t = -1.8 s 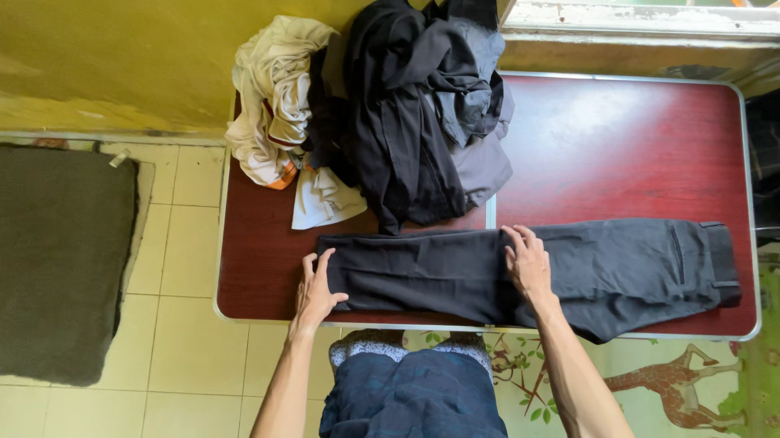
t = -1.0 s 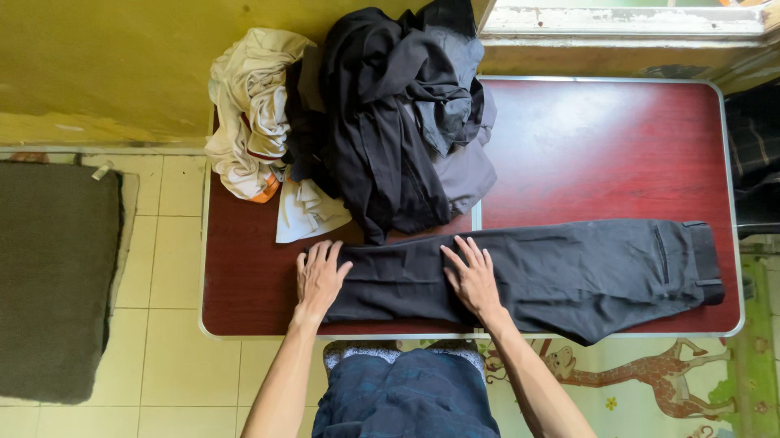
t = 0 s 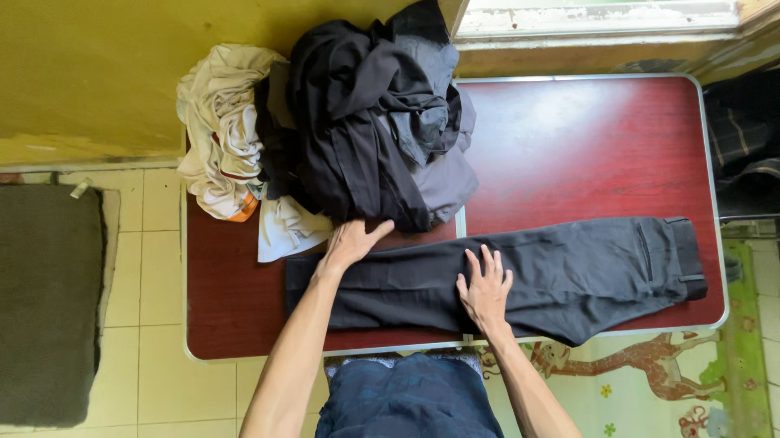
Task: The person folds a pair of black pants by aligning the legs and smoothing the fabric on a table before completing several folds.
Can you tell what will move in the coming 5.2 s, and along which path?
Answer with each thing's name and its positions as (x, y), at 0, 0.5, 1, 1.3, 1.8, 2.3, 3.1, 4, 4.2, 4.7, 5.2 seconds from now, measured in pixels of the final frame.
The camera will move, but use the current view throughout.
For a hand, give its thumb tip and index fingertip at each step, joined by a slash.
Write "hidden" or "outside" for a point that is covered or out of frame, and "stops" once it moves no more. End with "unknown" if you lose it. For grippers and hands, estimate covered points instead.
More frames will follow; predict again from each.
black pants: (502, 281) (502, 281) (500, 282) (497, 278) (497, 274) (497, 274) (497, 274) (497, 274) (497, 274) (501, 261) (506, 264)
left hand: (388, 225)/(369, 216) (373, 200)/(364, 197) (381, 266)/(376, 254) (367, 241)/(367, 240) (357, 288)/(350, 258) (404, 295)/(402, 264) (488, 279)/(479, 252) (551, 301)/(544, 270) (534, 310)/(524, 276) (508, 302)/(508, 287) (484, 317)/(485, 284)
right hand: (460, 276)/(470, 250) (406, 222)/(412, 200) (436, 266)/(434, 245) (450, 239)/(452, 234) (444, 279)/(445, 251) (411, 293)/(415, 264) (549, 269)/(559, 241) (585, 289)/(585, 263) (607, 287)/(608, 261) (557, 318)/(563, 296) (569, 312)/(566, 303)

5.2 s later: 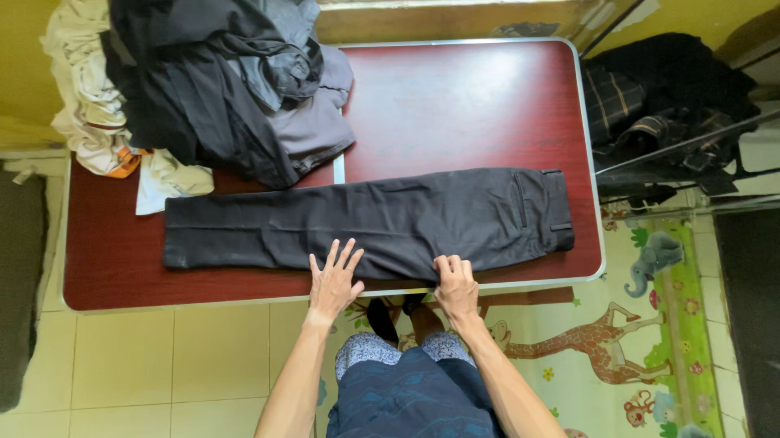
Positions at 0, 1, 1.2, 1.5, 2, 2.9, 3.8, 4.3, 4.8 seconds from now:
black pants: (373, 226) (375, 228) (379, 233) (381, 251) (392, 254) (382, 232) (385, 235) (385, 232) (382, 228)
left hand: (358, 282)/(359, 248) (251, 266)/(254, 254) (241, 266)/(248, 253) (213, 261)/(219, 254) (217, 247)/(216, 238) (217, 232)/(217, 222) (393, 201)/(388, 197) (374, 196)/(368, 199) (395, 191)/(394, 182)
right hand: (442, 275)/(436, 264) (538, 254)/(533, 240) (547, 255)/(534, 239) (579, 260)/(568, 243) (557, 214)/(549, 203) (483, 183)/(472, 168) (453, 182)/(439, 182) (452, 180)/(443, 165) (449, 182)/(456, 169)

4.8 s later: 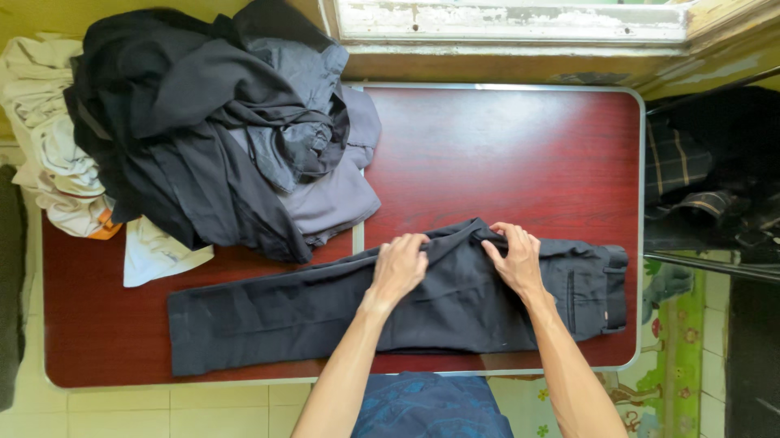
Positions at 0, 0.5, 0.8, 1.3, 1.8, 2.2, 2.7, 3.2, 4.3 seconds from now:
black pants: (408, 302) (406, 301) (416, 299) (420, 297) (423, 296) (425, 292) (427, 289) (424, 289) (420, 293)
left hand: (425, 255)/(423, 243) (468, 225)/(459, 225) (474, 238)/(472, 217) (462, 238)/(466, 219) (479, 239)/(475, 213) (477, 228)/(467, 219) (478, 217)/(460, 225) (462, 219)/(448, 209) (468, 231)/(454, 215)
right hand: (486, 244)/(495, 230) (520, 255)/(528, 241) (600, 251)/(616, 245) (613, 257)/(606, 257) (602, 256)/(602, 255) (605, 255)/(602, 254) (602, 253)/(602, 252) (606, 261)/(607, 259) (611, 258)/(599, 256)

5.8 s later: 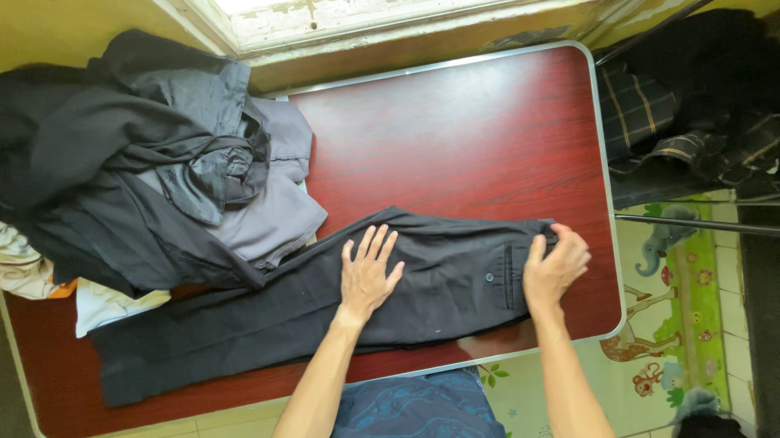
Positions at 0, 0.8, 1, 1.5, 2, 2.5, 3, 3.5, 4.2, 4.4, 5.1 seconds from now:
black pants: (341, 294) (352, 301) (352, 301) (352, 301) (352, 301) (352, 301) (352, 301) (372, 298) (348, 309) (363, 304) (363, 304)
left hand: (402, 263)/(394, 231) (460, 321)/(460, 280) (409, 283)/(408, 249) (418, 285)/(416, 253) (340, 303)/(332, 272) (335, 321)/(317, 288) (209, 326)/(180, 301) (198, 333)/(171, 335) (147, 339)/(142, 338) (234, 332)/(228, 313) (294, 327)/(274, 296)
right hand: (536, 240)/(553, 225) (457, 276)/(463, 247) (473, 278)/(480, 247) (456, 265)/(460, 237) (471, 286)/(474, 258) (409, 290)/(413, 262) (391, 297)/(396, 267) (285, 333)/(284, 304) (335, 301)/(340, 274) (258, 327)/(253, 299) (418, 282)/(433, 254)

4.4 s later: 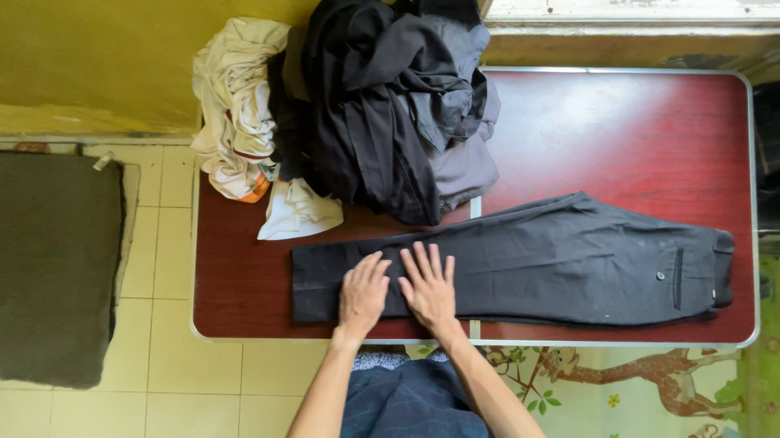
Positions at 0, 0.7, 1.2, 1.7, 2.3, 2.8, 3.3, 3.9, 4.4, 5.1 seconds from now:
black pants: (512, 265) (512, 265) (512, 265) (512, 265) (500, 274) (509, 276) (540, 235) (514, 259) (522, 274) (522, 267)
left hand: (384, 278)/(381, 260) (440, 283)/(429, 250) (480, 283)/(469, 250) (539, 263)/(531, 231) (470, 254)/(456, 225) (387, 261)/(375, 250) (336, 250)/(351, 236) (323, 286)/(329, 275) (313, 305)/(306, 293) (325, 258)/(311, 249)
right hand: (403, 279)/(408, 250) (559, 260)/(580, 234) (623, 304)/(635, 276) (549, 241)/(547, 211) (635, 236)/(647, 224) (666, 267)/(659, 243) (759, 247)/(745, 235) (688, 311)/(682, 296) (681, 325)/(677, 308) (604, 317)/(610, 312)

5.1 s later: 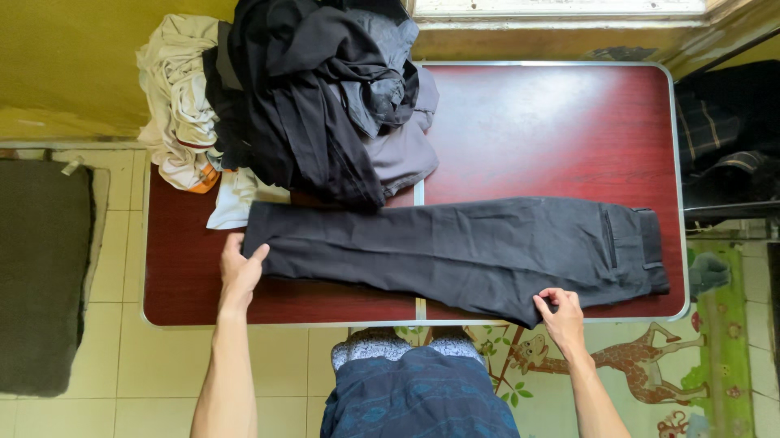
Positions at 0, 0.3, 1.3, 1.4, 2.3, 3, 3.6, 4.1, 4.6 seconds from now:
left hand: (267, 248)/(255, 240) (266, 266)/(245, 258) (387, 257)/(384, 224) (367, 251)/(361, 222) (408, 264)/(392, 233) (492, 290)/(491, 261) (513, 323)/(505, 297) (504, 276)/(493, 270) (498, 278)/(487, 274)
right hand: (537, 299)/(543, 294) (532, 298)/(539, 294) (428, 264)/(434, 235) (468, 261)/(479, 234) (586, 245)/(602, 218) (579, 280)/(577, 257) (551, 326)/(543, 306) (542, 277)/(544, 269) (581, 281)/(580, 272)

